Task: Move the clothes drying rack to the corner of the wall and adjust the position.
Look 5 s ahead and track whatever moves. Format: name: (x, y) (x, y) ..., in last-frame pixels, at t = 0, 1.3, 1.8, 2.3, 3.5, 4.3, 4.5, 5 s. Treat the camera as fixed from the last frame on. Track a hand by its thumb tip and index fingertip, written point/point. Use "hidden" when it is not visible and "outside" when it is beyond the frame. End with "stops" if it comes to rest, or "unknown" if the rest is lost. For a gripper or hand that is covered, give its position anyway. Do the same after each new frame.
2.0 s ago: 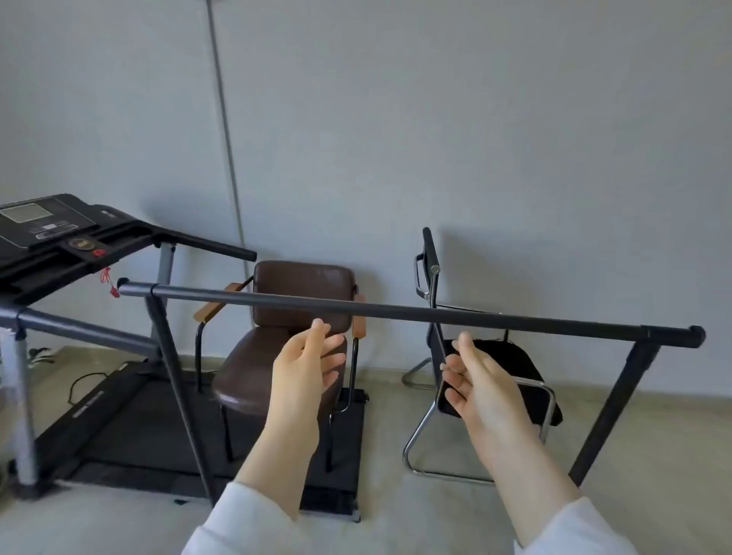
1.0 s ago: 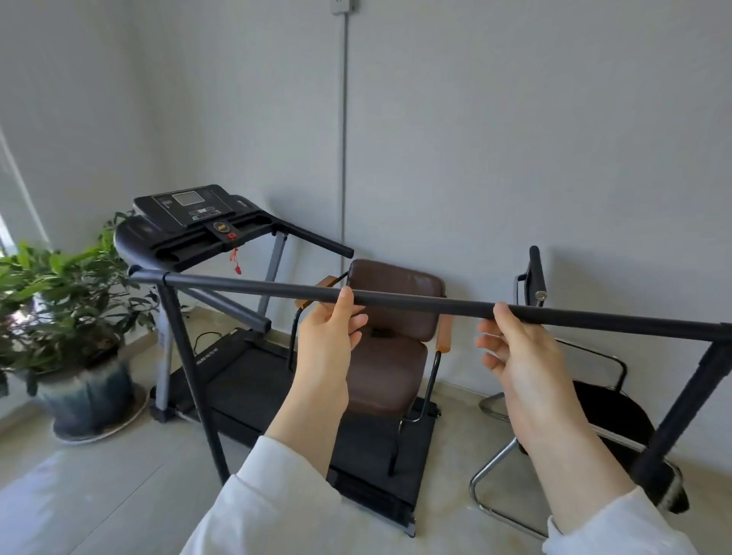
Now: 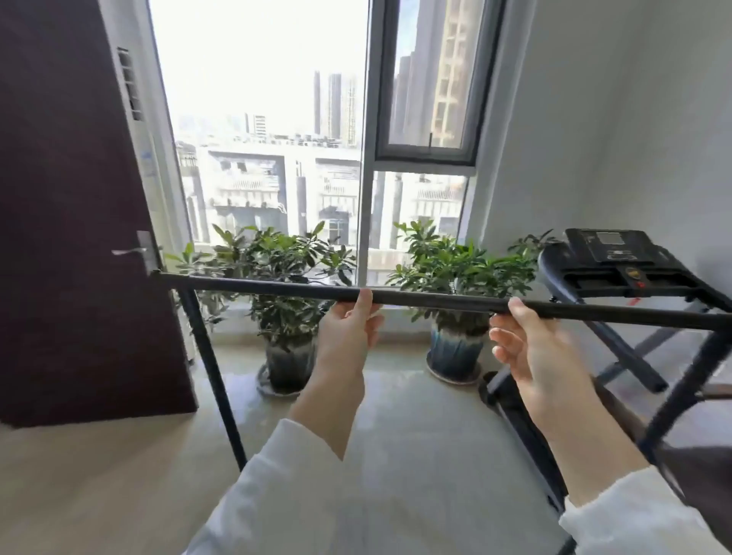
black clothes drying rack: (435, 301) outside hidden hidden hidden hidden hidden hidden
left hand: (369, 287)/(377, 299) outside unknown
right hand: (510, 298)/(507, 307) outside outside unknown

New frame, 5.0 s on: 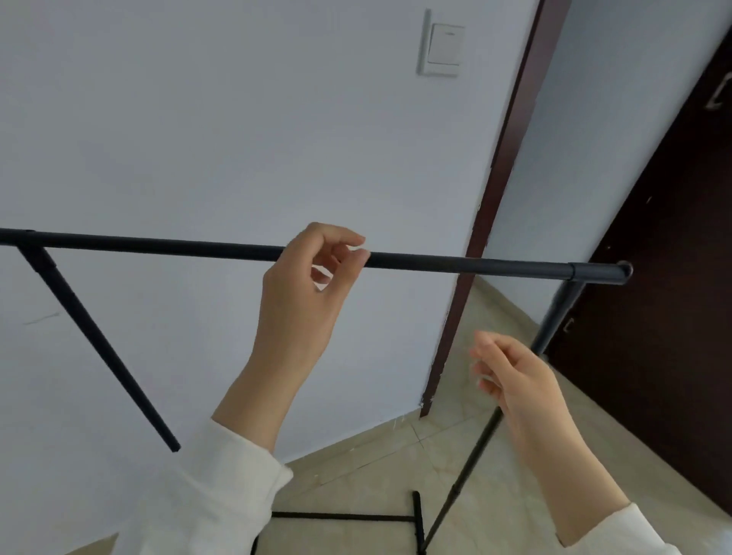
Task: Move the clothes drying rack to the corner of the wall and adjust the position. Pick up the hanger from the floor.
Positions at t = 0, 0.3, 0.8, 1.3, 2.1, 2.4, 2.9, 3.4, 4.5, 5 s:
black clothes drying rack: (274, 253) (426, 265) (381, 249) (322, 207) (378, 194) (392, 191) (438, 190) (438, 190) hidden hidden
left hand: (364, 247)/(368, 247) (553, 274)/(547, 247) (513, 254)/(509, 250) (462, 194)/(455, 192) (475, 179)/(466, 180) (483, 182)/(475, 181) (567, 228)/(575, 225) outside unknown
right hand: (477, 336)/(466, 338) (569, 375)/(570, 367) (517, 347)/(522, 336) (475, 282)/(474, 271) (476, 253)/(473, 246) (480, 254)/(481, 248) (566, 295)/(564, 290) outside unknown

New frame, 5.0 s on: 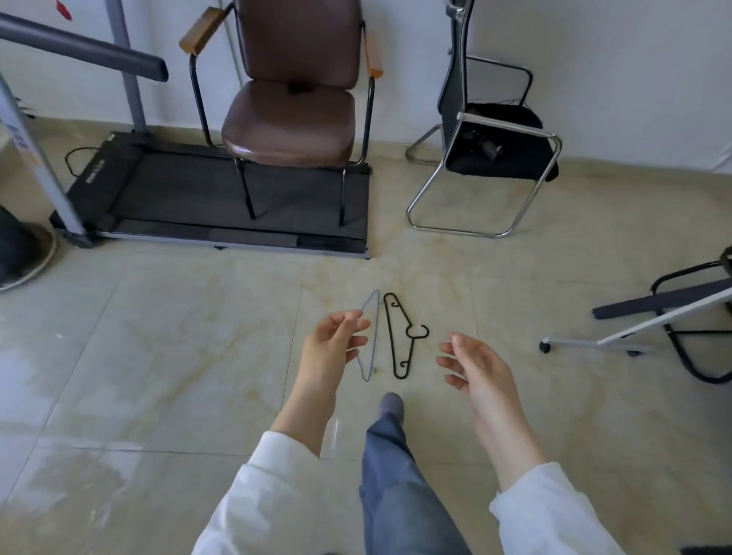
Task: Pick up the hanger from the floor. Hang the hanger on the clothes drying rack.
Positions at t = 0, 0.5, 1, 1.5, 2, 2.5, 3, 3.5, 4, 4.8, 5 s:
blue wire hanger: (369, 334) (369, 334) (369, 334) (363, 335) (363, 337) (363, 316) (332, 275) (270, 240) (231, 288) hidden hidden
black plastic hanger: (400, 335) (400, 335) (400, 335) (401, 337) (403, 340) (402, 331) (350, 275) (296, 244) (254, 277) hidden hidden
left hand: (352, 314)/(364, 312) (375, 216)/(382, 214) (363, 316)/(366, 313) (351, 336)/(342, 340) (347, 334)/(346, 335) (366, 325)/(367, 327) (343, 283)/(347, 284) (285, 229)/(289, 232) (260, 266)/(267, 267) unknown
right hand: (452, 337)/(447, 337) (430, 217)/(428, 218) (411, 320)/(414, 326) (407, 339)/(415, 343) (410, 339)/(414, 344) (403, 326)/(404, 328) (353, 282)/(356, 276) (291, 239)/(292, 235) (269, 274)/(264, 275) unknown

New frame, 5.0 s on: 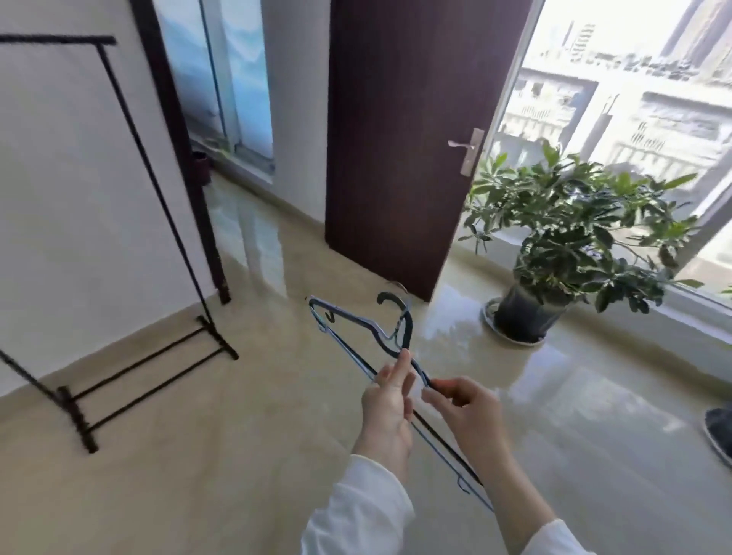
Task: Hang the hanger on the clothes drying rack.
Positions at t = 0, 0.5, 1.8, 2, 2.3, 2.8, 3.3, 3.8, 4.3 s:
blue wire hanger: (373, 357) (204, 297) outside outside outside outside outside outside outside
black plastic hanger: (400, 357) (229, 288) outside outside outside outside outside outside outside
left hand: (411, 353)/(407, 358) (247, 279)/(251, 291) outside outside outside outside outside outside outside
right hand: (418, 393)/(426, 388) (259, 307)/(261, 302) outside outside outside outside (7, 81)/(8, 81) (8, 87)/(7, 85) (2, 83)/(8, 87)

